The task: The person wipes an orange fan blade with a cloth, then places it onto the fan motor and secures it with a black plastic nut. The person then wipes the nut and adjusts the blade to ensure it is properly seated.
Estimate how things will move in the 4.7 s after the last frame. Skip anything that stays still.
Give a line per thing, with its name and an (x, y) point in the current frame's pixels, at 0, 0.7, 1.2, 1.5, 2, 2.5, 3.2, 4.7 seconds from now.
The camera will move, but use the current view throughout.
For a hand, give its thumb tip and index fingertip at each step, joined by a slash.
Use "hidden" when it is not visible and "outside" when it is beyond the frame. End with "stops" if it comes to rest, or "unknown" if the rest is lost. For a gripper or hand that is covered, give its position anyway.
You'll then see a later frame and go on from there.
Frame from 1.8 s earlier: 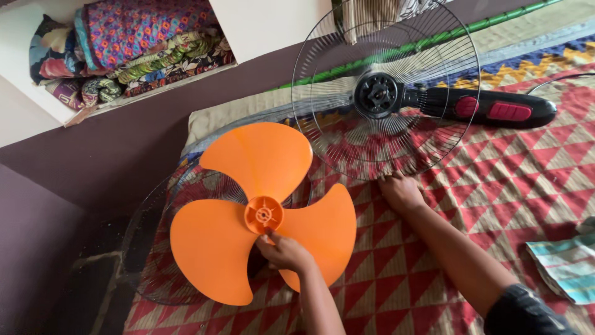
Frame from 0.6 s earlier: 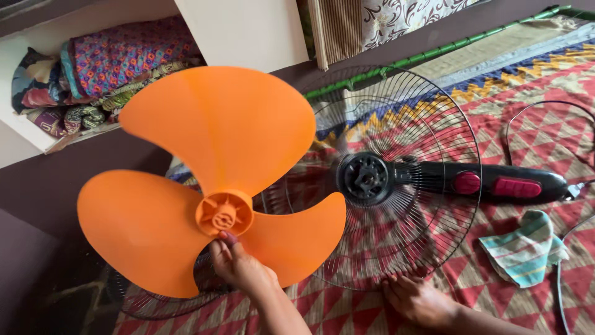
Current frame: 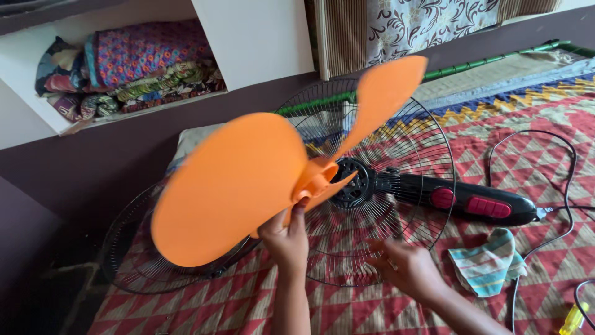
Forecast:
orange three-blade fan blade: (314, 183) (389, 178) (392, 165) (392, 167) (376, 172) (363, 184) (356, 181) (350, 180)
left hand: (304, 197)/(295, 191) (369, 202)/(380, 182) (340, 177)/(367, 173) (312, 171)/(322, 152) (298, 189)/(278, 160) (282, 199)/(276, 186) (274, 202)/(274, 191) (273, 202)/(263, 194)
right hand: (374, 263)/(373, 243) (478, 202)/(437, 181) (437, 215)/(420, 184) (442, 215)/(433, 175) (414, 213)/(416, 203) (398, 216)/(400, 210) (394, 213)/(396, 204) (374, 203)/(370, 183)

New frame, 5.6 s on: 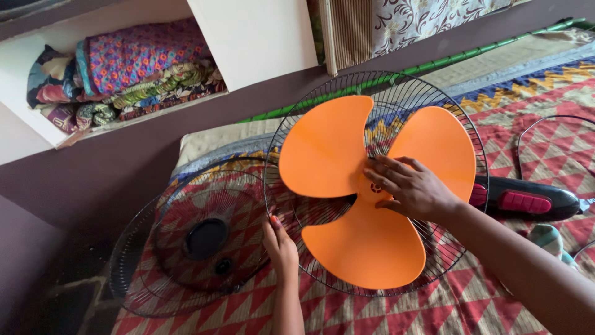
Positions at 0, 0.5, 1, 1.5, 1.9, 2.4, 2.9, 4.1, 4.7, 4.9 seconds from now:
left hand: (274, 217)/(276, 212) (268, 223)/(274, 211) (260, 230)/(273, 210) (281, 218)/(270, 211) (283, 217)/(274, 212) (283, 220)/(278, 209) (284, 232)/(277, 210) (281, 233)/(279, 212) (283, 226)/(278, 212) (284, 226)/(278, 211)
right hand: (378, 207)/(367, 169) (381, 199)/(386, 163) (414, 226)/(409, 203) (389, 208)/(388, 163) (389, 207)/(368, 173) (378, 205)/(392, 157) (383, 215)/(401, 169) (401, 204)/(386, 160) (381, 207)/(388, 159) (380, 205)/(386, 162)

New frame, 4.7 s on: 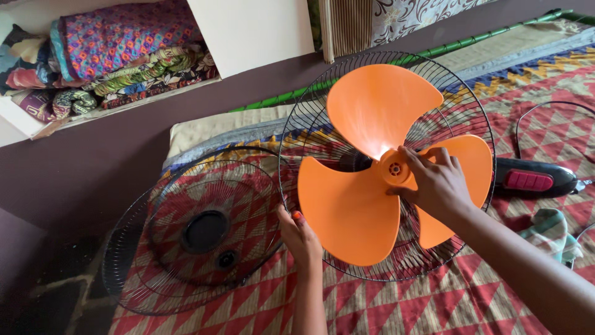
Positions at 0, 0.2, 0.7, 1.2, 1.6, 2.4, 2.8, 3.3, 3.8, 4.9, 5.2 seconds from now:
left hand: (296, 213)/(286, 200) (298, 213)/(286, 199) (291, 225)/(283, 201) (291, 220)/(285, 199) (289, 218)/(287, 196) (302, 211)/(271, 193) (305, 213)/(275, 194) stops
right hand: (393, 193)/(401, 145) (391, 191)/(398, 148) (427, 163)/(396, 150) (403, 198)/(384, 166) (410, 195)/(374, 169) (428, 187)/(406, 150) (430, 206)/(405, 167) (427, 189)/(410, 146) (404, 200)/(407, 156) (396, 207)/(406, 165) (404, 184)/(407, 153)

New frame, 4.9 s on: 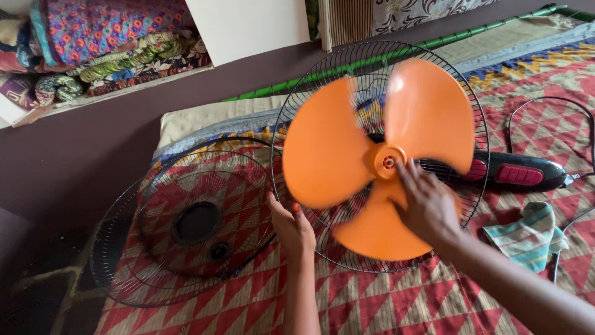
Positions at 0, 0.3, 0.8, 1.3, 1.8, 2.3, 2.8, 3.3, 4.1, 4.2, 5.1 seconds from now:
right hand: (389, 200)/(400, 158) (397, 176)/(400, 145) (398, 200)/(402, 161) (381, 245)/(393, 183) (387, 241)/(386, 189) (392, 226)/(412, 166) (418, 182)/(414, 131) (400, 184)/(404, 134) (396, 184)/(390, 142) (397, 182)/(394, 142) (387, 229)/(397, 167)

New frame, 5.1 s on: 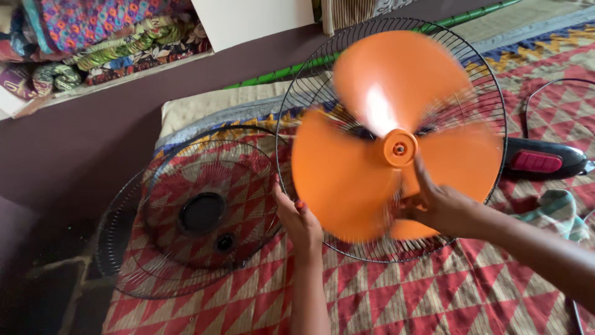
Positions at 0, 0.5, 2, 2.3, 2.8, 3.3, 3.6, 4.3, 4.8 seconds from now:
orange three-blade fan blade: (399, 149) (404, 149) (402, 147) (401, 148) (410, 150) (414, 146) (420, 148) (429, 141) (427, 143)
left hand: (300, 201)/(276, 179) (304, 199)/(277, 179) (315, 187)/(276, 179) (347, 189)/(316, 173) (423, 194)/(386, 182) (363, 174)/(370, 160) (370, 153)/(375, 142) (435, 153)/(393, 125) (417, 167)/(407, 123)
right hand: (397, 217)/(408, 153) (419, 175)/(412, 133) (409, 165)/(420, 133) (428, 205)/(440, 174) (416, 270)/(408, 254) (481, 180)/(498, 158) (477, 200)/(487, 169) (510, 173)/(522, 153) (499, 177)/(521, 151)

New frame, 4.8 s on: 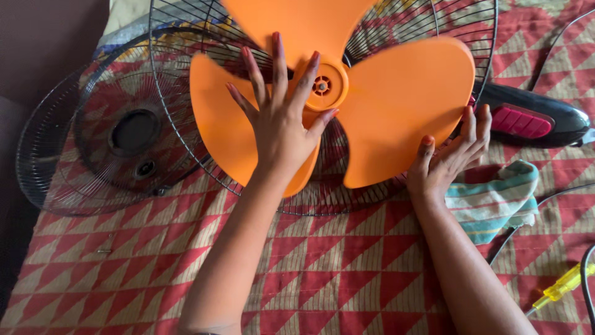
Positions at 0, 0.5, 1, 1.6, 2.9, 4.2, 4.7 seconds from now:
orange three-blade fan blade: (322, 86) (328, 90) (309, 87) (335, 98) (334, 77) stops
round black plastic nut: (145, 169) (145, 169) (145, 169) (145, 169) (153, 168) (252, 177) (320, 179)
left hand: (336, 113)/(317, 54) (310, 109)/(316, 91) (320, 122)/(296, 76) (319, 126)/(314, 89) (195, 155)/(179, 150) (276, 178)/(258, 163) (331, 186)/(322, 166)
right hand: (428, 137)/(474, 109) (440, 153)/(464, 119) (369, 140)/(377, 114) (329, 120)/(339, 82) (223, 215)/(205, 190) (296, 208)/(290, 172) (338, 202)/(342, 152)

